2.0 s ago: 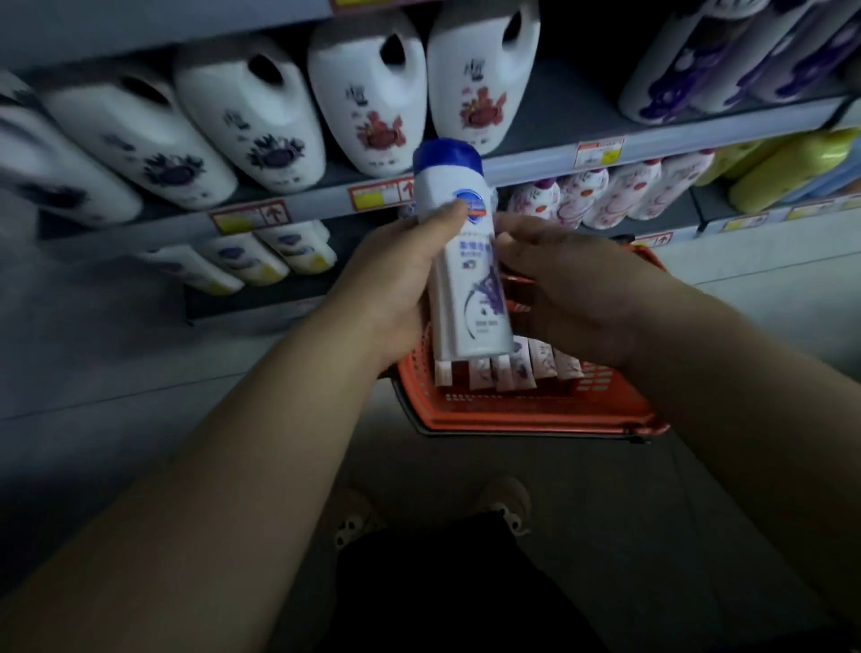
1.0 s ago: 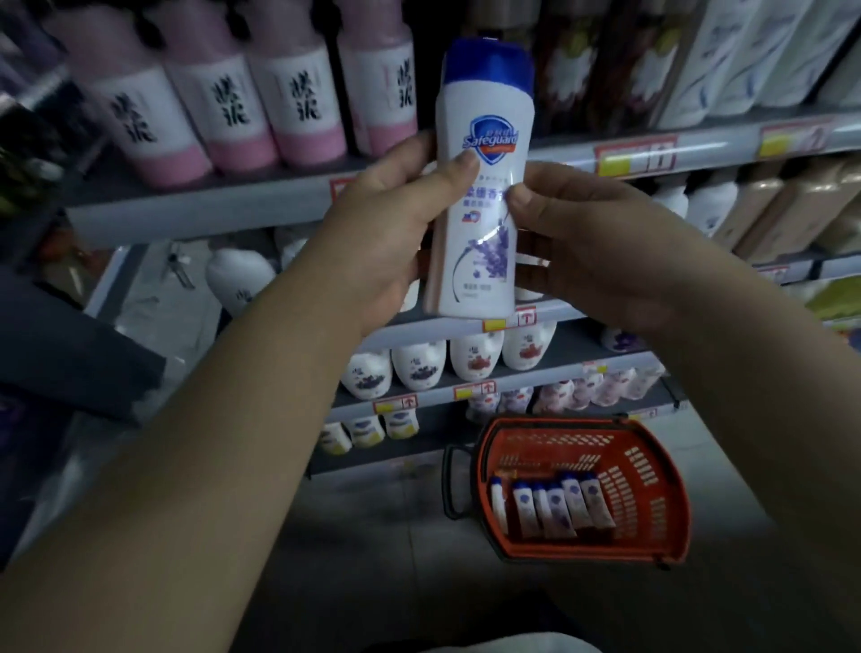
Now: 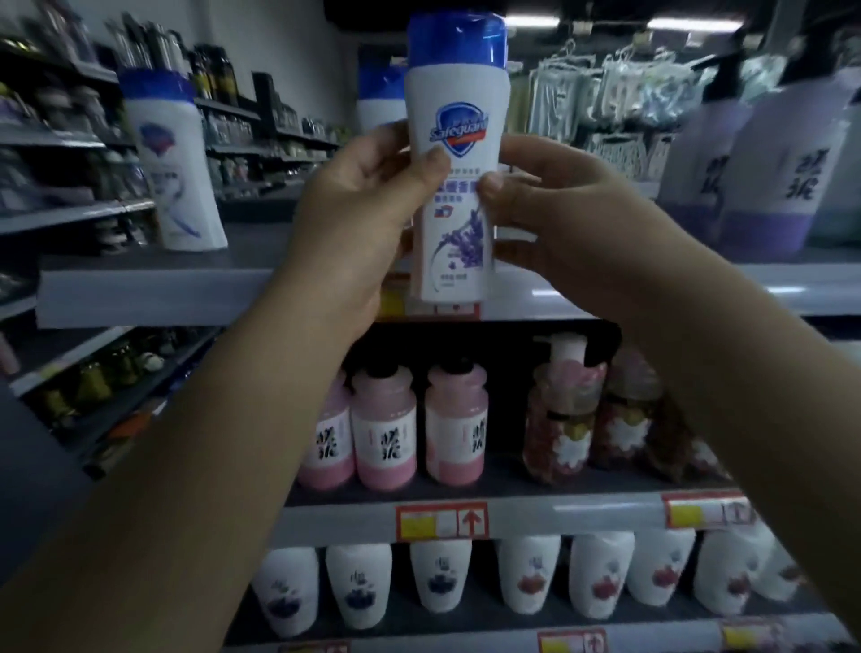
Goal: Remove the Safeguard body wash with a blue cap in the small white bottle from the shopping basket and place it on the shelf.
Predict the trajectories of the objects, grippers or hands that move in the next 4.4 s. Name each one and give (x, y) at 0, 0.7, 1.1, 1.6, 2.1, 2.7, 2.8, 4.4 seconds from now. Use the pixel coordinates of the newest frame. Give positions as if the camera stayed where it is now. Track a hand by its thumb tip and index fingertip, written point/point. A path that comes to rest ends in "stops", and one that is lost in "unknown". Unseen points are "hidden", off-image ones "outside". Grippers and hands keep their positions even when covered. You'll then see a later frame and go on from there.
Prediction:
white lavender Safeguard bottle with blue cap: (455, 162) (401, 154) (400, 157) (400, 157) (400, 160) (396, 154) (396, 154) hidden
white lavender Safeguard bottle with blue cap: (455, 172) (455, 172) (455, 172) (462, 181) (467, 152) (468, 152) (468, 152) hidden
left hand: (444, 166)/(444, 138) (388, 147)/(388, 119) (387, 145)/(384, 117) (388, 145)/(385, 116) (387, 150)/(386, 124) (376, 147)/(367, 112) (386, 156)/(378, 120) outside/(750, 644)
right hand: (482, 188)/(457, 167) (428, 129)/(463, 99) (445, 153)/(493, 148) (441, 209)/(459, 218) (451, 219)/(451, 201) (462, 146)/(486, 139) (469, 160)/(485, 156) outside

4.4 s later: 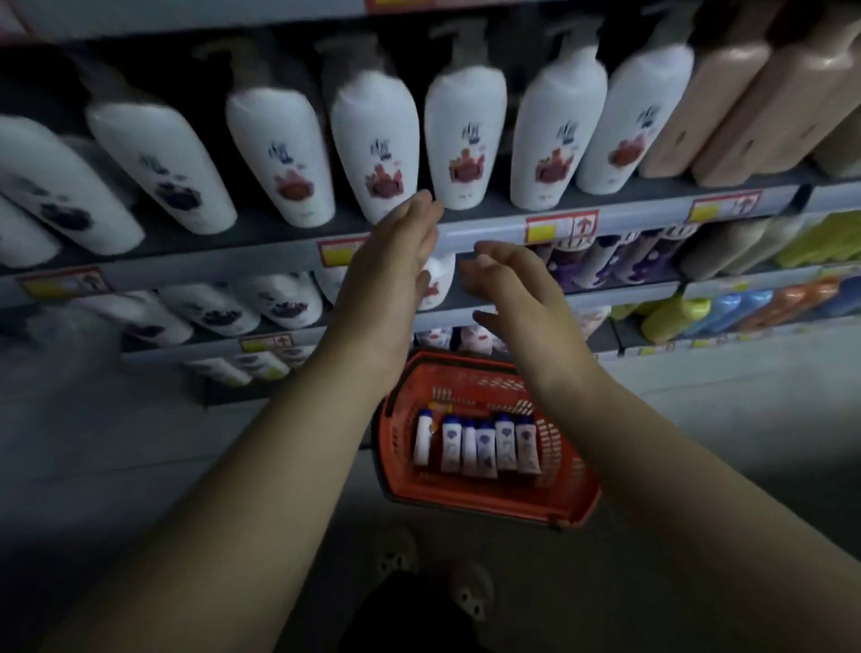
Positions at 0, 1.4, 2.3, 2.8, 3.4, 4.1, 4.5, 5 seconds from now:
white lavender Safeguard bottle with blue cap: (470, 447) (467, 445) (467, 419) (424, 422) hidden hidden hidden hidden
left hand: (432, 185)/(442, 171) (464, 428)/(464, 437) (463, 418)/(469, 417) (425, 417)/(430, 397) unknown
right hand: (475, 245)/(468, 233) (467, 443)/(473, 442) (468, 423)/(463, 423) (448, 423)/(428, 414) unknown

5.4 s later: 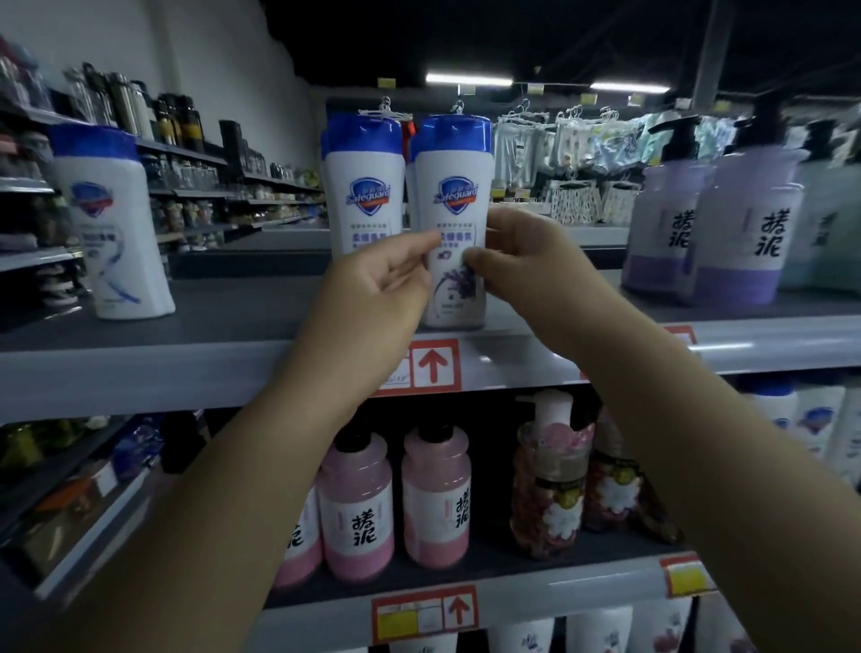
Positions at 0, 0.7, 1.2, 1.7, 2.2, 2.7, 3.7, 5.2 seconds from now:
white lavender Safeguard bottle with blue cap: (452, 222) (454, 242) stops
left hand: (426, 264)/(442, 218) (492, 283)/(506, 245) outside/(598, 549) outside outside outside outside outside
right hand: (464, 251)/(451, 229) (547, 274)/(519, 228) outside/(666, 566) outside outside outside outside outside

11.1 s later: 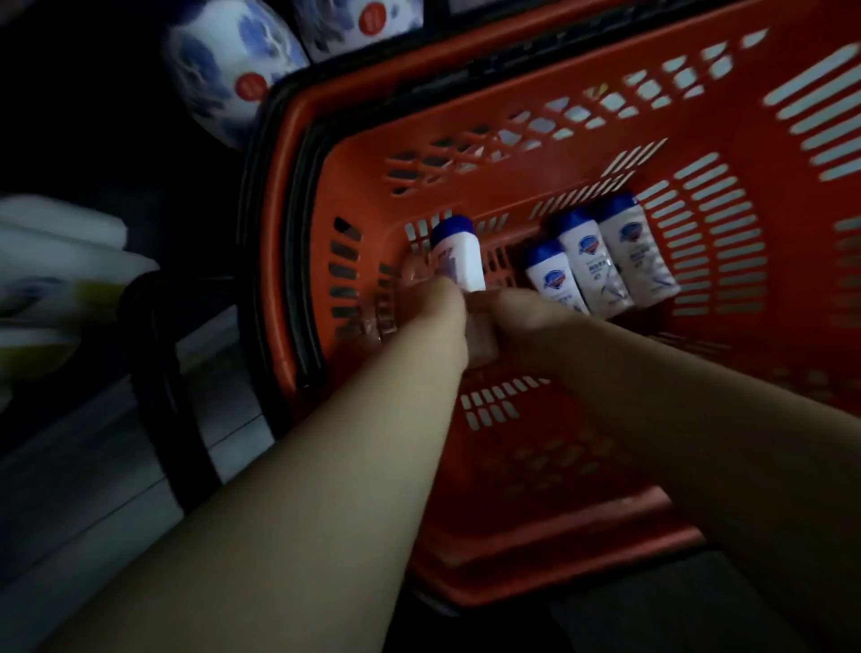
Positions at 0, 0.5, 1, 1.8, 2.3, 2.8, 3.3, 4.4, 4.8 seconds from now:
white blue-swirl Safeguard bottle with blue cap: (464, 285) (335, 289) hidden hidden hidden hidden hidden hidden hidden
left hand: (434, 269)/(424, 271) (383, 302)/(412, 287) unknown
right hand: (446, 303)/(437, 313) (413, 310)/(322, 292) unknown

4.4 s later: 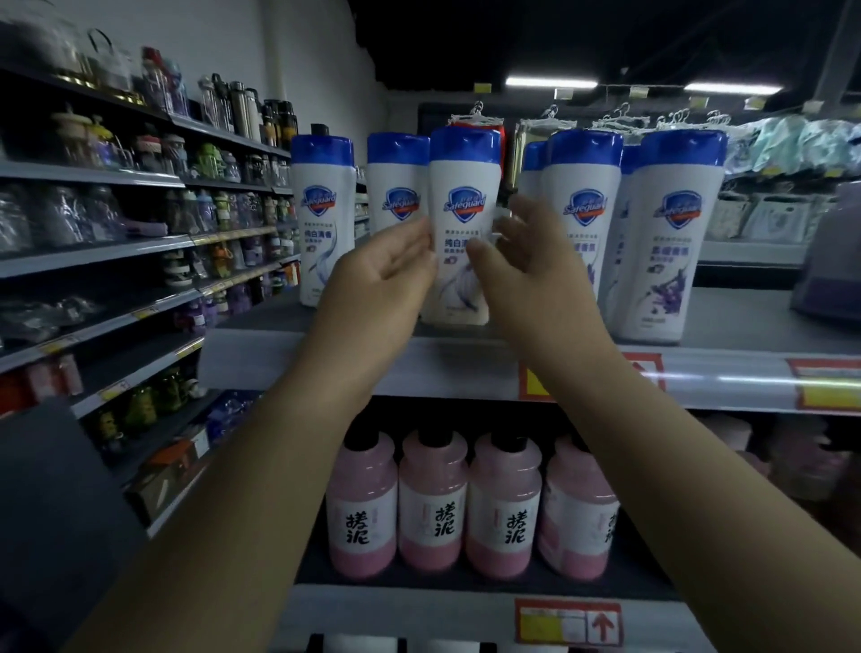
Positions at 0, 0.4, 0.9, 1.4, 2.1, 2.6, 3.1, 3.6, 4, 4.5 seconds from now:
left hand: (433, 245)/(431, 205) (432, 324)/(444, 245) outside/(525, 528) outside outside outside outside outside outside outside
right hand: (465, 235)/(490, 199) (508, 314)/(513, 263) outside/(627, 624) outside outside outside outside outside outside outside

